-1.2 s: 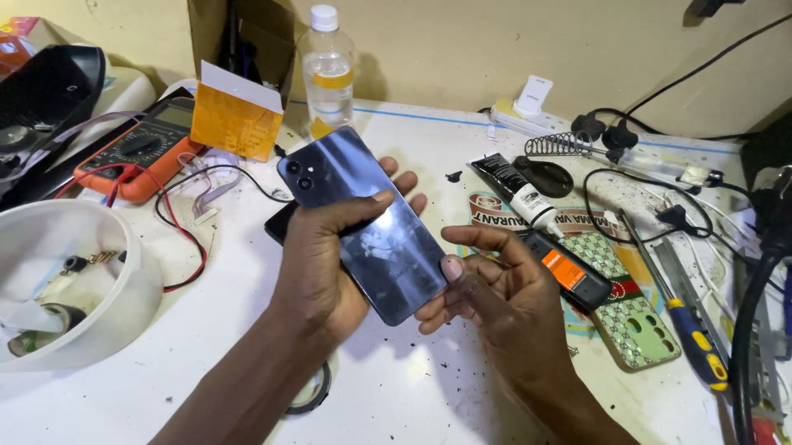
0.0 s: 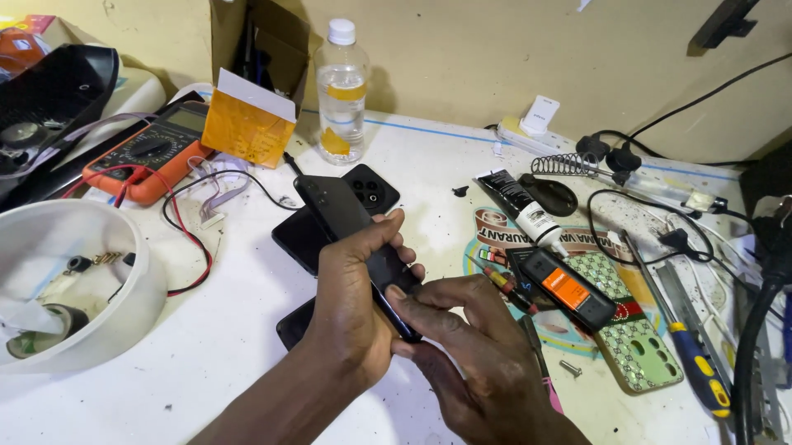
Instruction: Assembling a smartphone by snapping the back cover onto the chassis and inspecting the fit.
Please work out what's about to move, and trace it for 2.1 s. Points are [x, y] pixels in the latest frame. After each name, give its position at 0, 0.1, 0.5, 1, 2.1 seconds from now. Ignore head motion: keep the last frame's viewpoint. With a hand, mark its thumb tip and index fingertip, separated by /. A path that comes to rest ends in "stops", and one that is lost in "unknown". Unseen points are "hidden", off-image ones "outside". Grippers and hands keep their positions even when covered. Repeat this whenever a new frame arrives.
dark blue smartphone with glossy back cover: [360, 253] [362, 257] [380, 256] [381, 245] [382, 258]
left hand: [400, 217]/[386, 230] [401, 221]/[387, 228] [417, 216]/[397, 228] [307, 179]/[408, 207] [322, 178]/[413, 238]
right hand: [401, 340]/[396, 288] [400, 338]/[400, 302] [426, 336]/[444, 345] [399, 346]/[392, 331] [393, 344]/[413, 329]

